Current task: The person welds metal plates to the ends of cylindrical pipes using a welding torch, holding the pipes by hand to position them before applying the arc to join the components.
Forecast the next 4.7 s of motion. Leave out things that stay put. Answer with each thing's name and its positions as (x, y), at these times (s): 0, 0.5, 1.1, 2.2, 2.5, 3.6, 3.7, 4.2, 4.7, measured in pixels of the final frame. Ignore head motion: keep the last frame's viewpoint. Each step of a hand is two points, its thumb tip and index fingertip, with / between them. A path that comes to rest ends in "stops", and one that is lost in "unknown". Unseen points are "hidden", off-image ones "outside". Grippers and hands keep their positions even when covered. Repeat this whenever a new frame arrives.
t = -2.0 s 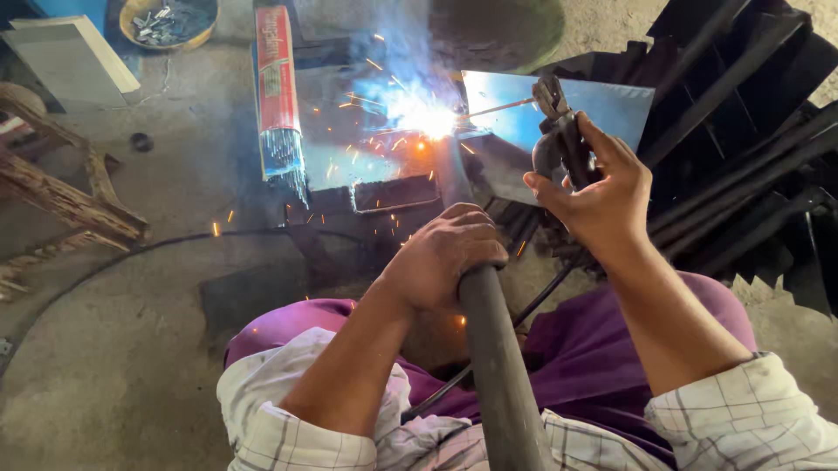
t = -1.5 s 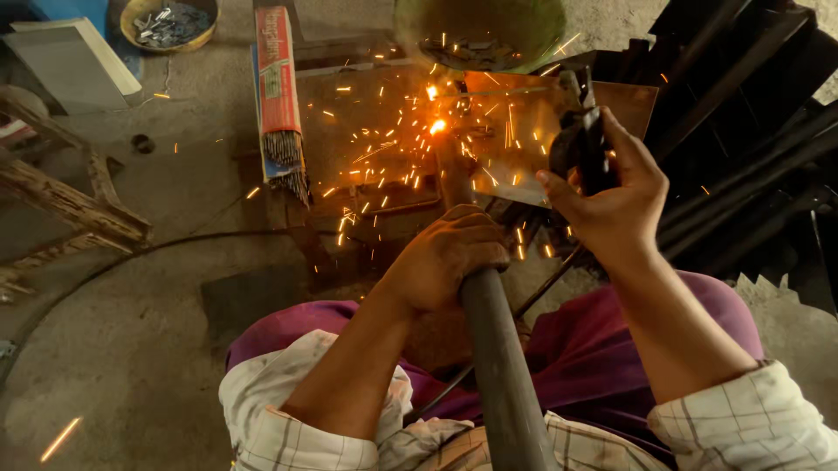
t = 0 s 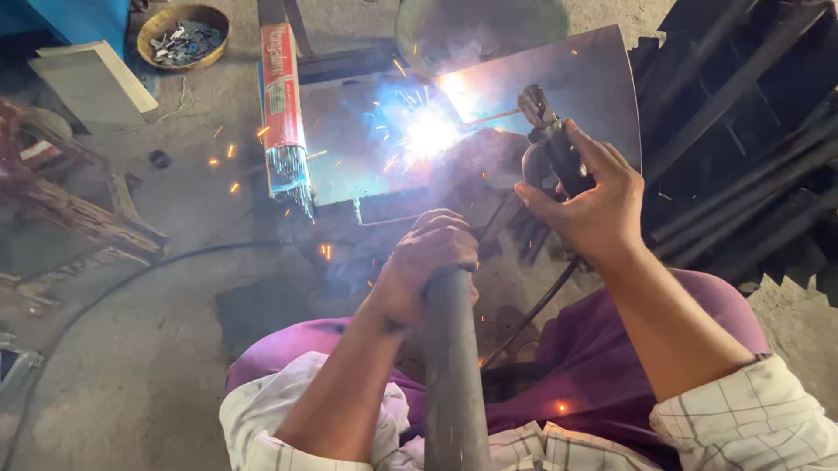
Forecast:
welding electrode holder with rod: (555, 147) (556, 148) (553, 149) (561, 158) (556, 158) (797, 199) (804, 245) outside outside
metal pipe with hoe blade: (448, 242) (437, 237) (433, 238) (421, 234) (418, 235) (362, 180) (348, 152) (499, 60) outside
left hand: (481, 294)/(473, 263) (469, 286)/(460, 258) (465, 281)/(459, 257) (451, 265)/(444, 252) (446, 259)/(442, 244) (382, 188)/(380, 169) (410, 161)/(408, 143) (635, 61)/(642, 15) outside
right hand: (523, 188)/(568, 119) (524, 187)/(564, 118) (521, 192)/(566, 125) (527, 190)/(560, 140) (531, 192)/(568, 134) (788, 198)/(798, 182) outside/(811, 230) outside outside

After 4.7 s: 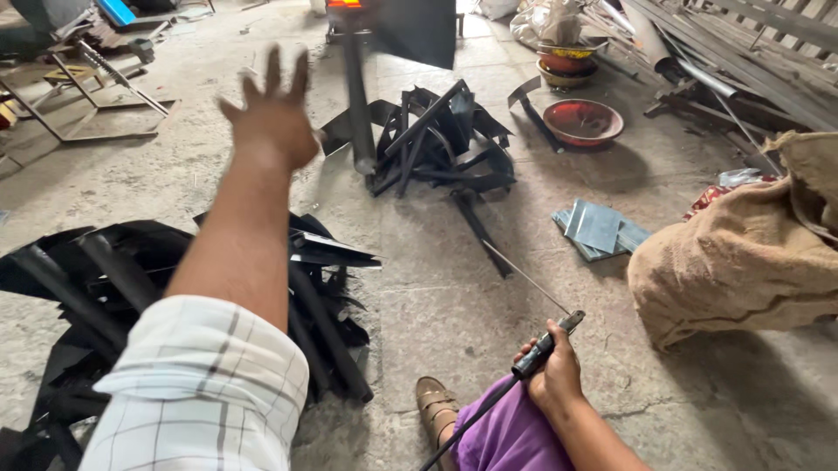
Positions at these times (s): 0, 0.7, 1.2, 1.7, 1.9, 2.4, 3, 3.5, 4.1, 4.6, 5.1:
welding electrode holder with rod: (546, 347) (483, 335) (447, 328) (450, 316) (449, 318) (455, 312) (397, 350) (291, 443) outside outside outside
metal pipe with hoe blade: (356, 65) (432, 147) (432, 147) (432, 147) (432, 147) (432, 147) (432, 147) hidden hidden hidden hidden
metal pipe with hoe blade: (128, 277) (128, 277) (203, 269) (184, 252) (184, 250) (166, 210) outside hidden hidden hidden hidden
left hand: (329, 135)/(305, 49) (287, 405)/(275, 399) (266, 366)/(245, 372) (237, 327)/(212, 341) (234, 327)/(214, 338) (241, 280)/(230, 285) outside outside outside outside unknown
right hand: (553, 322)/(544, 333) (489, 311)/(479, 325) (453, 307)/(440, 322) (455, 298)/(447, 309) (454, 299)/(444, 314) (460, 294)/(452, 303) (392, 337)/(392, 344) (276, 438)/(278, 441) outside outside outside

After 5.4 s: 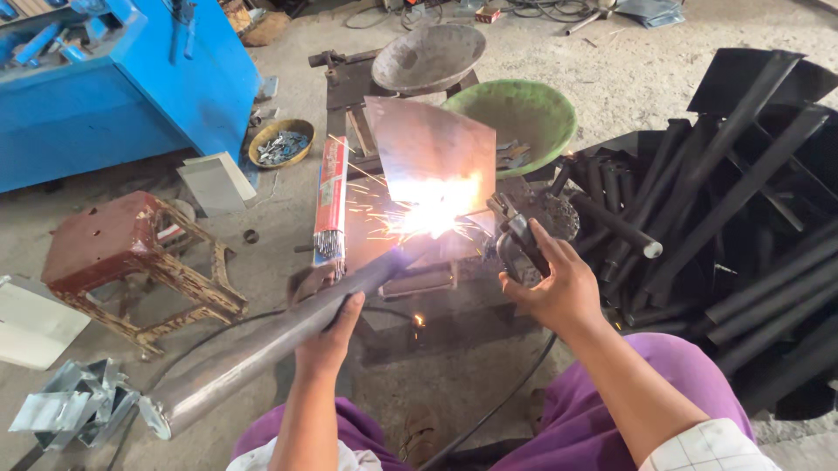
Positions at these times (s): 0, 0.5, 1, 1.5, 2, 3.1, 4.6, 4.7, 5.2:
welding electrode holder with rod: (520, 241) (515, 242) (515, 243) (513, 244) (511, 246) (508, 251) (499, 261) (498, 262) (497, 268)
metal pipe with hoe blade: (367, 281) (359, 269) (359, 247) (351, 224) (353, 199) (347, 176) (366, 148) (367, 146) (378, 126)
left hand: (361, 297)/(339, 278) (371, 263)/(357, 253) (378, 235)/(364, 228) (380, 214)/(365, 211) (377, 188)/(368, 190) (372, 159)/(354, 171) (385, 131)/(369, 142) (386, 129)/(368, 139) (397, 112)/(376, 121)
right hand: (505, 280)/(536, 218) (502, 281)/(530, 219) (500, 281)/(527, 221) (500, 282)/(526, 223) (498, 283)/(525, 227) (492, 285)/(523, 233) (481, 294)/(514, 248) (481, 294)/(515, 249) (476, 299)/(511, 258)

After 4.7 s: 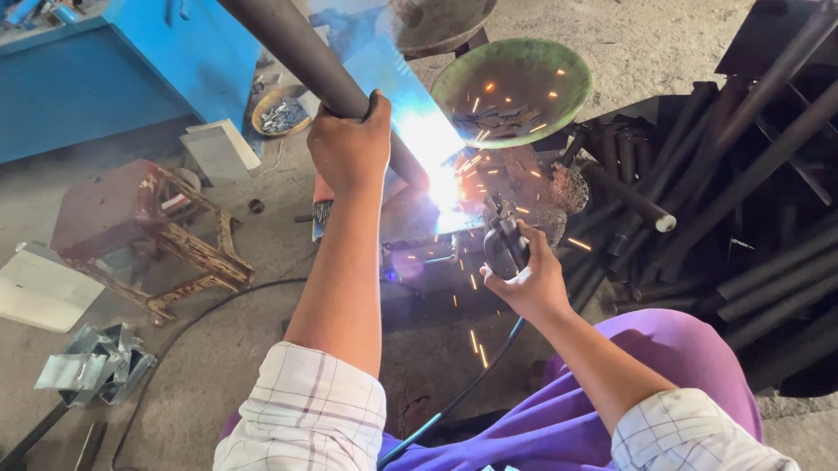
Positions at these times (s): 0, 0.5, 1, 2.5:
welding electrode holder with rod: (504, 238) (503, 245) (507, 245) (485, 277)
metal pipe with hoe blade: (356, 113) (369, 88) (366, 87) (502, 94)
left hand: (377, 93)/(358, 104) (390, 72)/(367, 82) (387, 68)/(360, 77) (538, 89)/(509, 56)
right hand: (484, 273)/(523, 224) (479, 277)/(518, 233) (480, 276)/(520, 241) (476, 308)/(495, 253)

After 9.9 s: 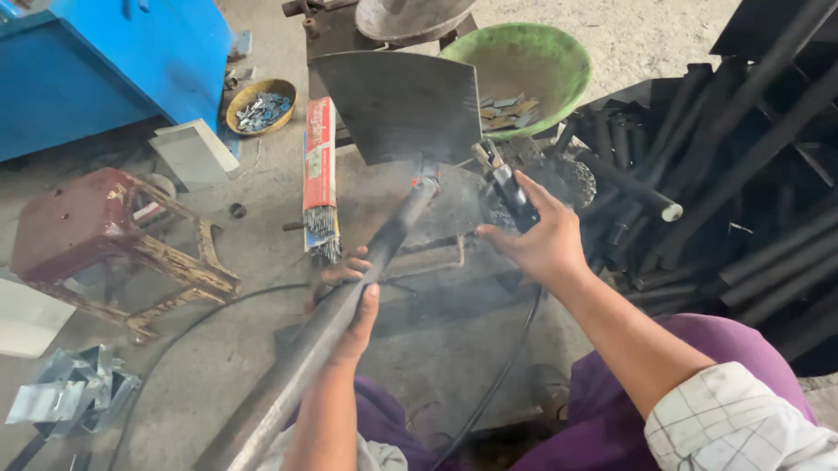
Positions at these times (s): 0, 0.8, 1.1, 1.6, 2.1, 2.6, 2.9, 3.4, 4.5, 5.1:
welding electrode holder with rod: (508, 192) (497, 194) (494, 203) (492, 202) (492, 201) (497, 198) (493, 200) (500, 189) (453, 178) (454, 173)
metal pipe with hoe blade: (386, 245) (382, 258) (380, 261) (382, 259) (383, 259) (382, 257) (373, 262) (380, 257) (489, 271) (487, 267)
left hand: (376, 285)/(360, 279) (381, 292)/(365, 281) (379, 293)/(366, 285) (380, 291)/(366, 286) (381, 290)/(367, 283) (381, 291)/(377, 281) (381, 292)/(365, 278) (391, 284)/(376, 273) (536, 330)/(536, 308) (534, 323)/(535, 305)
right hand: (481, 231)/(522, 169) (474, 229)/(501, 180) (470, 239)/(504, 193) (470, 240)/(500, 190) (471, 237)/(502, 191) (471, 234)/(495, 199) (468, 237)/(502, 188) (472, 229)/(511, 175) (456, 215)/(445, 153) (458, 216)/(455, 154)

